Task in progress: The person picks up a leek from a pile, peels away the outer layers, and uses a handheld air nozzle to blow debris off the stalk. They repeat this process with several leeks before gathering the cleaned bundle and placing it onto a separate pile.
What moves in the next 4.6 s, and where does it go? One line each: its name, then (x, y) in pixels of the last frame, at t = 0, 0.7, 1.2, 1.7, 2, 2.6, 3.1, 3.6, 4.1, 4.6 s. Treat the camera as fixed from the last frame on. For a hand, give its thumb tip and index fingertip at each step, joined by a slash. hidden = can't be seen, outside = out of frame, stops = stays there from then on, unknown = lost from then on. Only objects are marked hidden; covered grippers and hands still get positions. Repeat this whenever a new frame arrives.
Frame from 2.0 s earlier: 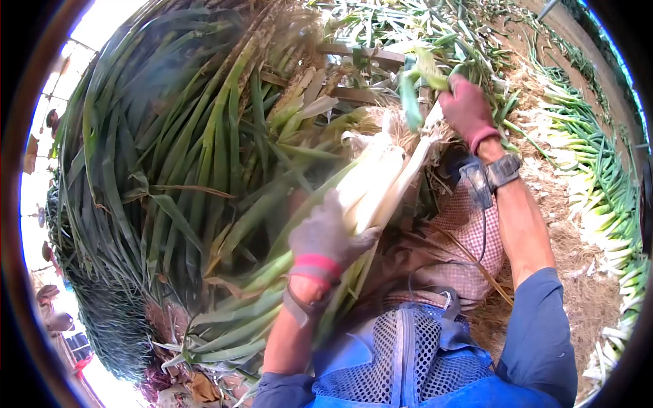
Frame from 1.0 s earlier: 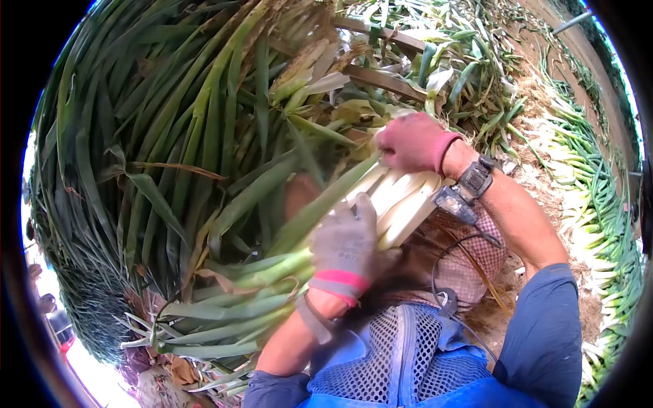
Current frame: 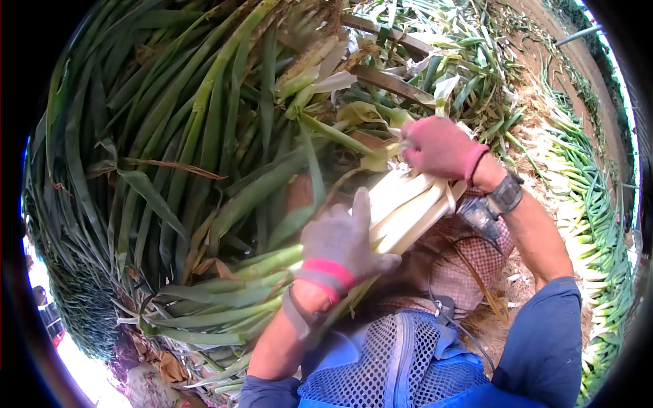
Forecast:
bundle of leeks: (342, 245) (348, 258) (350, 252) (353, 261) (347, 266) (353, 264) (359, 260) (360, 251) (358, 254) (357, 256)
long green outer leek leaf: (257, 190) (281, 172) (298, 163) (428, 107) hidden hidden hidden hidden hidden hidden
left hand: (387, 258)/(358, 192) (390, 261)/(377, 207) (394, 256)/(376, 200) (395, 275)/(377, 215) (395, 271)/(377, 219) (392, 275)/(377, 217) (391, 275)/(377, 217) (391, 273)/(372, 210) (388, 270)/(370, 212) (388, 282)/(370, 217)
right hand: (410, 137)/(416, 135) (407, 188)/(424, 162) (435, 100)/(437, 88) (501, 66)/(503, 31) (375, 210)/(359, 171) (531, 64)/(532, 67) (496, 128)/(502, 136) (507, 112)/(507, 112) (510, 97)/(512, 102) (429, 146)/(445, 153)

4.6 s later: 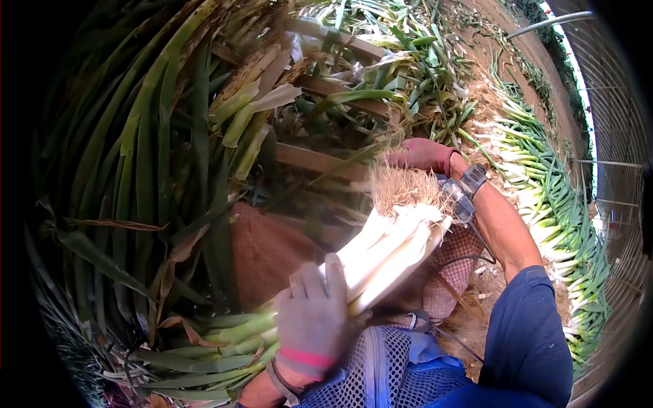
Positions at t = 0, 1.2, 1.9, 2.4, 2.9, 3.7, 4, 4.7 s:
bundle of leeks: (321, 296) (318, 294) (316, 288) (317, 283) (321, 283) (337, 291) (320, 273) (306, 274)
left hand: (359, 314)/(329, 254) (351, 317)/(315, 255) (347, 318)/(308, 252) (344, 314)/(297, 249) (337, 312)/(297, 249) (344, 310)/(279, 241) (315, 318)/(283, 274) (325, 324)/(286, 258)
right hand: (384, 158)/(400, 163) (399, 152)/(382, 141) (399, 145)/(385, 134) (465, 121)/(461, 80) (511, 87)/(515, 83) (373, 251)/(375, 234) (383, 267)/(374, 245) (344, 284)/(332, 262)

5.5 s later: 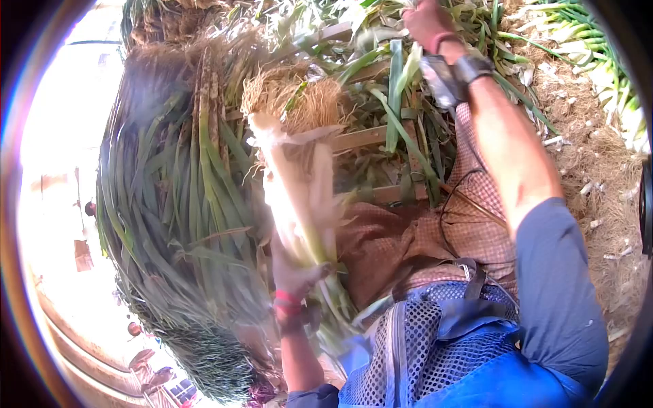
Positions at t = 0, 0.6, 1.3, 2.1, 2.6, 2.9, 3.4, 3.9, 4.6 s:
bundle of leeks: (308, 235) (311, 238) (308, 231) (305, 263) (309, 271) (310, 285) (306, 272) (322, 367) (340, 340)
left hand: (332, 261)/(293, 217) (339, 260)/(286, 213) (340, 256)/(284, 218) (355, 255)/(292, 229) (364, 309)/(354, 292) (375, 278)/(399, 261) (326, 277)/(354, 230) (340, 362)/(345, 321) (375, 324)/(385, 298)
right hand: (396, 31)/(408, 20) (361, 72)/(370, 79) (363, 17)/(375, 18) (280, 225)/(273, 194) (282, 229)/(308, 199) (280, 251)/(299, 212) (282, 246)/(308, 210) (294, 365)/(300, 337) (321, 323)/(343, 286)

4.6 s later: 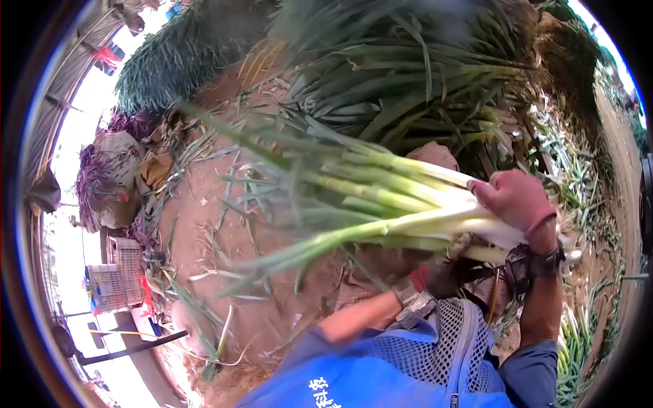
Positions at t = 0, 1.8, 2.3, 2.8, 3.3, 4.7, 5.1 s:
bundle of leeks: (403, 199) (396, 189) (432, 195) (470, 196) (510, 205) hidden hidden
left hand: (463, 229)/(485, 230) (225, 202)/(228, 200) (462, 240)/(474, 255) (469, 224)/(483, 228) (549, 146)/(550, 150) (563, 211)/(561, 216) (499, 192)/(498, 186)
right hand: (471, 181)/(497, 195) (473, 199)/(478, 177) (477, 197)/(482, 178) (464, 210)/(471, 203) (486, 216)/(486, 185) (546, 308)/(540, 305) (535, 294)/(529, 295)

